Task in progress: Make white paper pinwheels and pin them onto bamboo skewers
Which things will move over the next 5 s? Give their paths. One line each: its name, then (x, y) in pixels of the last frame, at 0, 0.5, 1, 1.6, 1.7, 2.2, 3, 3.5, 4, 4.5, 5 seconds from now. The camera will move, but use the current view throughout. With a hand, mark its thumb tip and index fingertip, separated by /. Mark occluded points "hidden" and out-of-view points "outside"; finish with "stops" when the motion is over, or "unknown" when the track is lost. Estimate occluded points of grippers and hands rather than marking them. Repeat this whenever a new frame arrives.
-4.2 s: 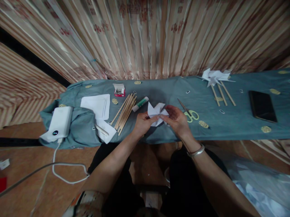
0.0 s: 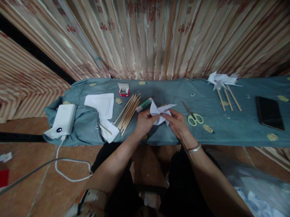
white paper pinwheel: (161, 113) (161, 114) (161, 114) (159, 114) (158, 114) (159, 116) (156, 116) (149, 113) (149, 116) (162, 112) (168, 112)
left hand: (161, 115)/(160, 113) (161, 116)/(160, 114) (162, 116)/(159, 114) (160, 116)/(157, 115) (160, 116)/(157, 115) (161, 117)/(158, 115) (158, 117)/(155, 115) (151, 115)/(148, 112) (152, 118)/(148, 114) (136, 114)/(137, 110) (130, 115)/(134, 113)
right hand: (162, 114)/(162, 112) (161, 115)/(161, 114) (161, 115)/(160, 114) (159, 116)/(158, 115) (159, 116)/(158, 115) (159, 117)/(158, 116) (157, 117)/(157, 116) (155, 113)/(156, 114) (149, 117)/(150, 116) (163, 113)/(163, 111) (169, 114)/(168, 111)

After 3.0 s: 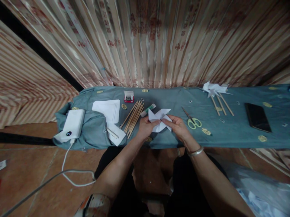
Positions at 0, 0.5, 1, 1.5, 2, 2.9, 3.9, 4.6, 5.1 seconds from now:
white paper pinwheel: (160, 119) (154, 117) (154, 120) (167, 115) (172, 116) (186, 122) (168, 148) (160, 135) (161, 135)
left hand: (162, 121)/(159, 119) (157, 118)/(153, 116) (158, 121)/(153, 118) (141, 118)/(142, 115) (136, 120)/(139, 117) (136, 117)/(137, 117) (161, 149)/(161, 155) (160, 146)/(164, 148) (161, 148)/(163, 152)
right hand: (162, 120)/(161, 120) (161, 117)/(160, 118) (155, 120)/(155, 119) (167, 116)/(167, 115) (173, 117)/(172, 115) (189, 124)/(185, 121) (170, 149)/(170, 149) (167, 136)/(160, 132) (167, 137)/(159, 130)

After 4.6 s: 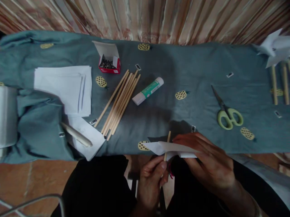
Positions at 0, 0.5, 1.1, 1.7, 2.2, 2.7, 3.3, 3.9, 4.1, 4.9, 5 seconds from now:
white paper pinwheel: (170, 149) (171, 148) (171, 147) (170, 146) (169, 144) (168, 135) (167, 133) (172, 136) stops
bamboo skewer: (166, 151) (168, 154) (168, 157) (167, 160) (167, 159) (164, 177) (167, 187) (173, 196) (173, 193) (172, 185) (172, 184)
left hand: (166, 161)/(170, 157) (166, 162)/(168, 162) (164, 162)/(166, 165) (165, 163)/(165, 166) (166, 161)/(166, 160) (172, 166)/(171, 159) (180, 181)/(171, 161) (191, 194)/(179, 172) (190, 190)/(179, 170) (185, 182)/(176, 161) (184, 181)/(176, 161)
right hand: (183, 151)/(172, 147) (182, 149)/(170, 140) (185, 146)/(173, 142) (184, 149)/(173, 141) (179, 143)/(174, 140) (171, 136)/(169, 137) (170, 136)/(169, 133) (177, 137)/(177, 136) (180, 138)/(179, 137) (177, 139)/(180, 136) (177, 140)/(180, 136)

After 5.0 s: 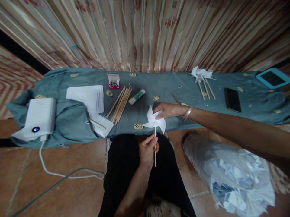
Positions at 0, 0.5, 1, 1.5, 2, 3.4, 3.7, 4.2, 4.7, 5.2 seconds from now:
white paper pinwheel: (155, 119) (154, 119) (154, 120) (154, 120) (154, 120) (158, 121) (159, 121) (159, 121) (159, 121) (162, 121)
left hand: (160, 137)/(157, 134) (159, 137)/(158, 134) (159, 137)/(158, 134) (158, 136)/(158, 135) (159, 137)/(159, 135) (165, 138)/(163, 136) (165, 139)/(163, 136) (162, 138)/(159, 136) stops
right hand: (155, 120)/(158, 120) (155, 120)/(156, 120) (154, 120)/(156, 120) (153, 121)/(155, 120) (155, 120)/(157, 119) (158, 122)/(161, 120) (159, 121)/(161, 120) (160, 120)/(162, 120) (159, 122)/(161, 120) (164, 117)/(163, 114)

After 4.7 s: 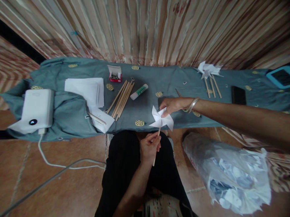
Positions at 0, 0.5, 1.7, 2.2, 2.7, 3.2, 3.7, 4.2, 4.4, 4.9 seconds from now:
white paper pinwheel: (161, 118) (165, 118) (186, 82) (175, 81) (176, 77) (173, 78) (176, 80) stops
bamboo skewer: (157, 143) (159, 143) (175, 111) (165, 106) (165, 102) stops
left hand: (162, 136)/(161, 133) (164, 137)/(162, 133) (187, 105)/(179, 103) (174, 103)/(166, 100) (173, 98)/(167, 96) stops
right hand: (162, 119)/(164, 117) (168, 114)/(166, 110) (206, 87)/(191, 90) (187, 89)/(183, 92) (178, 90)/(174, 95) (195, 85)/(187, 93) (190, 88)/(187, 89) (184, 91)/(182, 93) (180, 93)/(180, 95) (178, 92)/(176, 98)

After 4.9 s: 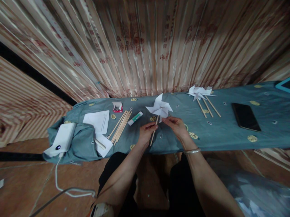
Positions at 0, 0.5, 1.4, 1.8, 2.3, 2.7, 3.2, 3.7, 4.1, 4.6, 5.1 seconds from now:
white paper pinwheel: (160, 108) (165, 110) (163, 108) (161, 107) (162, 106) (161, 108) (163, 108) (162, 109) (161, 108) (154, 106) (149, 104)
left hand: (161, 126)/(157, 123) (163, 128)/(160, 125) (161, 126)/(157, 123) (159, 125)/(156, 122) (159, 126)/(156, 123) (159, 125)/(156, 122) (161, 127)/(158, 124) (161, 126)/(158, 123) (161, 126)/(158, 123) (157, 125)/(154, 122) (153, 126)/(151, 123)
right hand: (162, 119)/(164, 123) (181, 108)/(180, 110) (172, 113)/(174, 115) (168, 116)/(170, 119) (162, 120)/(164, 122) (164, 119)/(163, 124) (176, 111)/(176, 112) (171, 115)/(173, 117) (166, 118)/(168, 120) (152, 134)/(156, 135) (154, 136)/(155, 140)

